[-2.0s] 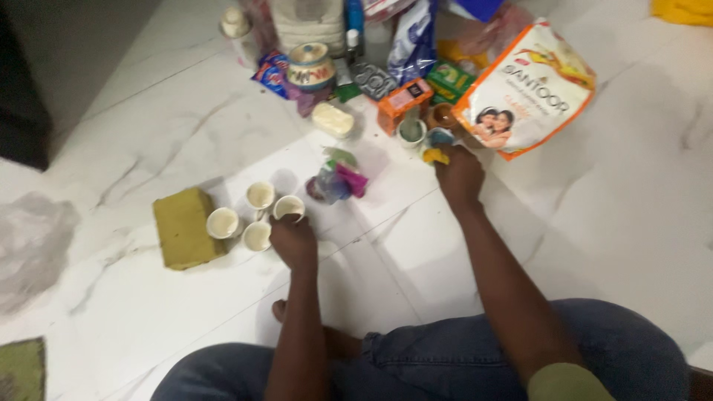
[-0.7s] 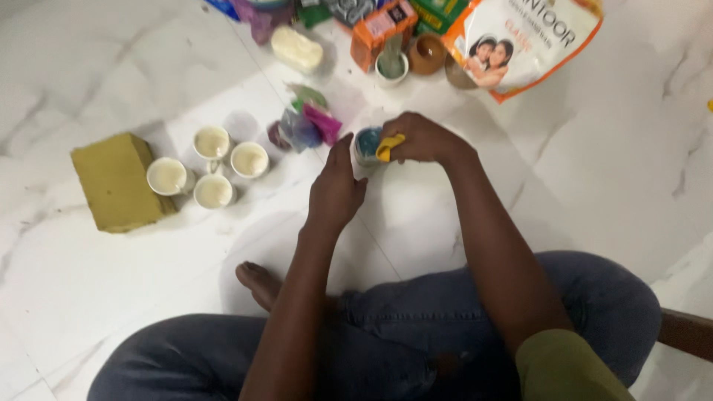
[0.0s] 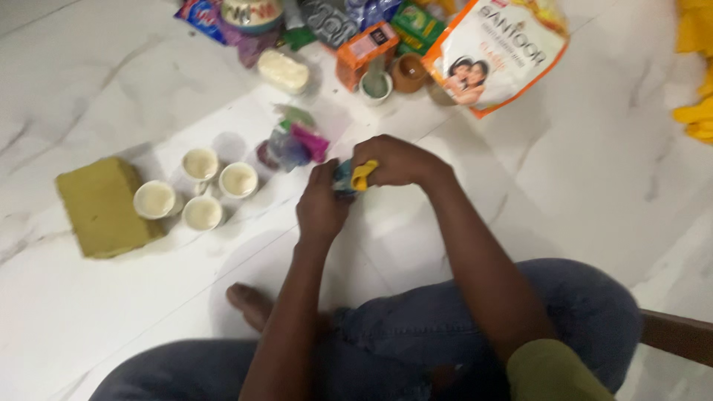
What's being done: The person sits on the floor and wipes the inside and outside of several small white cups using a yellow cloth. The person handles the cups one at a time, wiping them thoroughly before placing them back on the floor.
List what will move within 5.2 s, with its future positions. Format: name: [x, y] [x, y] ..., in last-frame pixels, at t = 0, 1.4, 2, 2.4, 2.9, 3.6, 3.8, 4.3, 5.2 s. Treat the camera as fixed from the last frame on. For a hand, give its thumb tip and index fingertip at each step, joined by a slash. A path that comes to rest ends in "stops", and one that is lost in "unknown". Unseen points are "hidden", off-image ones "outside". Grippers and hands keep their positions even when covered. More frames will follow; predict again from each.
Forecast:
yellow wiping cloth: [363, 174] [366, 154] [347, 172] [350, 155] [382, 142] [341, 179] [348, 189] [370, 163] hidden
blue-rimmed white cup with green pattern: [346, 182] [349, 187] [343, 188] [340, 181] [348, 183] [354, 193] [356, 199] [356, 181] [351, 186]
small teal plastic bag: [344, 174] [317, 209] [300, 203] [285, 199] stops
left hand: [351, 200]/[335, 163] [306, 196]/[308, 189] [305, 170]/[312, 155] [355, 204]/[332, 159] [361, 197]/[346, 157] [363, 212]/[360, 167] [353, 222]/[363, 181] [362, 202]/[352, 164] [351, 204]/[353, 167]
right hand: [369, 188]/[357, 177] [367, 163]/[351, 150] [356, 181]/[350, 163] [351, 170]/[352, 161] [374, 136]/[375, 118] [391, 208]/[357, 196] [377, 222]/[359, 202] [356, 206]/[350, 179] [372, 219]/[348, 187]

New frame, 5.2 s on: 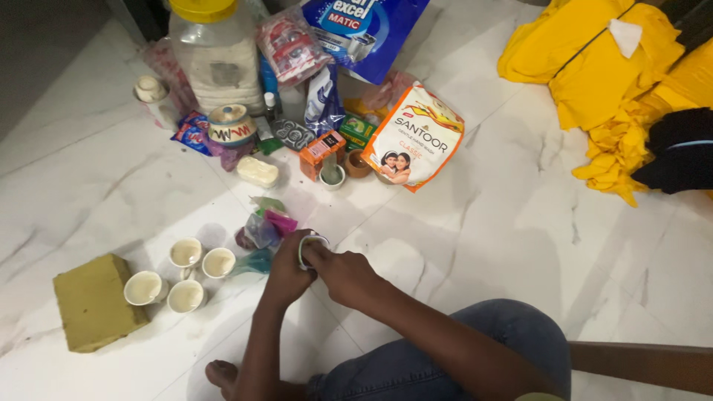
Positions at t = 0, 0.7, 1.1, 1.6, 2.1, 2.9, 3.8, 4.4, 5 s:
yellow wiping cloth: hidden [294, 241] [307, 254] [322, 266] [348, 231] [320, 265] [321, 272] [355, 193] [330, 255]
blue-rimmed white cup with green pattern: [312, 252] [293, 240] [307, 255] [320, 256] [299, 246] [310, 247] [316, 259] [289, 243] [319, 257]
left hand: [315, 268]/[313, 236] [307, 248]/[286, 220] [303, 269]/[308, 237] [316, 269]/[320, 240] [301, 255]/[297, 227] [316, 259]/[308, 228] [325, 268]/[313, 240] [304, 241]/[285, 222] [317, 266]/[324, 237]
right hand: [333, 279]/[309, 253] [315, 243]/[307, 228] [332, 267]/[304, 260] [334, 280]/[320, 271] [362, 218]/[363, 212] [325, 259]/[319, 249] [329, 296]/[321, 286] [344, 226]/[340, 210] [334, 285]/[323, 274]

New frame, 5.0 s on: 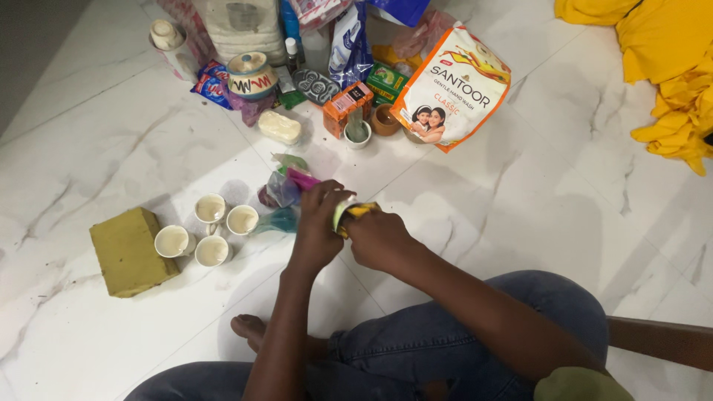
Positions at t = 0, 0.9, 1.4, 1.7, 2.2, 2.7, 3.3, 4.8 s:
yellow wiping cloth: [356, 214] [339, 189] [350, 188] [351, 206] [352, 191] [351, 172] [386, 140] [423, 156]
blue-rimmed white cup with green pattern: [346, 215] [313, 200] [318, 200] [334, 203] [329, 200] [322, 194] [350, 191] [333, 188]
left hand: [343, 225]/[352, 194] [326, 204]/[308, 176] [336, 201]/[317, 175] [337, 210]/[332, 178] [337, 208]/[328, 173] [338, 204]/[312, 166] [364, 210]/[340, 166] [359, 203]/[322, 166]
right hand: [360, 244]/[349, 232] [335, 214]/[323, 198] [348, 228]/[326, 193] [350, 251]/[335, 215] [341, 230]/[328, 206] [351, 229]/[353, 205] [381, 175]/[397, 139] [449, 131]/[430, 114]

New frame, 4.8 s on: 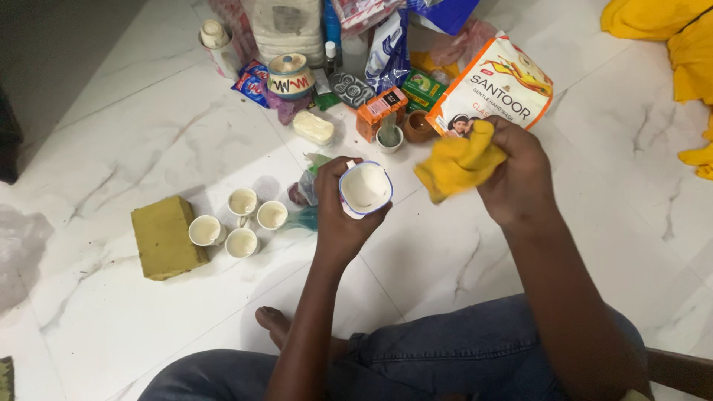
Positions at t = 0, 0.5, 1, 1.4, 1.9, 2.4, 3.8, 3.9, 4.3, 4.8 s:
yellow wiping cloth: [459, 162] [355, 160] [380, 159] [376, 169] [397, 164] [428, 180] [416, 170] [412, 171] [407, 173] [402, 169]
blue-rimmed white cup with green pattern: [364, 188] [377, 190] [390, 191] [392, 199] [398, 201] [370, 170] [386, 181] [382, 185] [395, 200] [394, 197]
left hand: [388, 205]/[356, 165] [341, 184]/[358, 178] [393, 220]/[390, 214] [382, 204]/[373, 165] [401, 217]/[374, 155] [384, 201]/[349, 147] [406, 206]/[394, 185] [409, 206]/[399, 199] [402, 235]/[407, 220] [410, 223]/[411, 209]
right hand: [489, 138]/[470, 120] [371, 206]/[356, 169] [386, 230]/[383, 146] [385, 226]/[383, 146] [444, 170]/[422, 136] [421, 195]/[421, 178] [419, 167]/[409, 150] [410, 167]/[402, 159] [407, 162]/[384, 171] [402, 169]/[397, 159]

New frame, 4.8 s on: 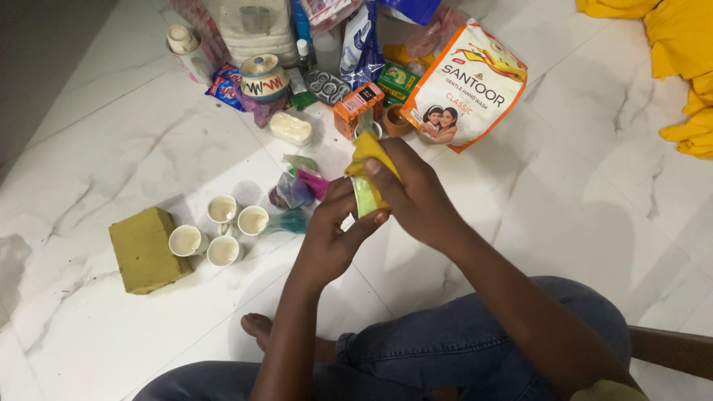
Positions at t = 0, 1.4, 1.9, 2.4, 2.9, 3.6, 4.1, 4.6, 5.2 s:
yellow wiping cloth: [373, 165] [348, 183] [355, 185] [354, 166] [409, 172] [386, 161] [391, 176] [410, 182] [376, 191]
blue-rimmed white cup with green pattern: [369, 194] [325, 172] [325, 177] [342, 189] [406, 209] [353, 195] [363, 187] [368, 188] [371, 190]
left hand: [387, 218]/[387, 204] [323, 199]/[327, 165] [323, 196]/[324, 165] [355, 204]/[346, 174] [399, 240]/[406, 235] [398, 206]/[310, 167] [385, 203]/[354, 159] [393, 207]/[355, 158] [390, 209]/[362, 163]
right hand: [372, 165]/[369, 155] [364, 213]/[357, 180] [378, 205]/[364, 181] [378, 204]/[363, 163] [427, 255]/[394, 174] [378, 169]/[376, 162] [381, 197]/[380, 168] [396, 193]/[414, 166] [398, 210]/[380, 191]

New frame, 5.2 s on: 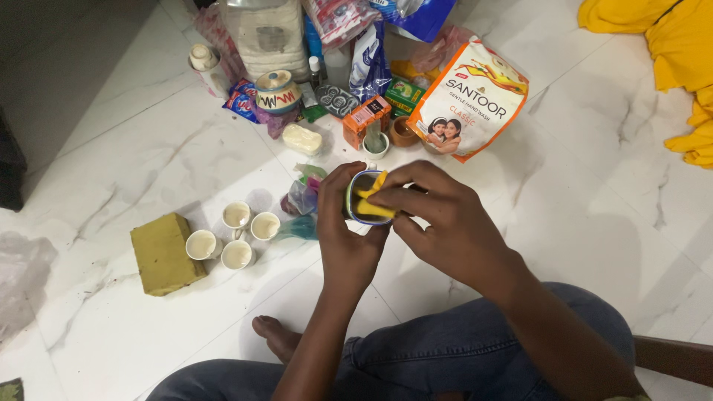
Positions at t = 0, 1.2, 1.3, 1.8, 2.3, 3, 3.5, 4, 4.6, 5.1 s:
yellow wiping cloth: [373, 198] hidden hidden hidden hidden [394, 195] [435, 159] [383, 194] [470, 204] [473, 210]
blue-rimmed white cup with green pattern: [370, 197] [395, 208] [396, 207] [402, 218] [397, 215] [381, 199] [371, 193] [366, 195] [387, 204] [386, 202]
left hand: [389, 216]/[361, 171] [401, 244]/[394, 183] [401, 242]/[394, 183] [417, 246]/[407, 189] [411, 244]/[402, 185] [397, 225]/[373, 172] [398, 219]/[358, 162] [394, 221]/[365, 164] [406, 223]/[378, 170] [406, 224]/[377, 171]
right hand: [394, 217]/[377, 198] [400, 236]/[392, 223] [400, 235]/[391, 222] [419, 235]/[413, 228] [415, 234]/[410, 224] [395, 192]/[387, 197] [457, 154]/[452, 141] [391, 220]/[382, 202] [476, 167]/[479, 183] [468, 178]/[483, 196]

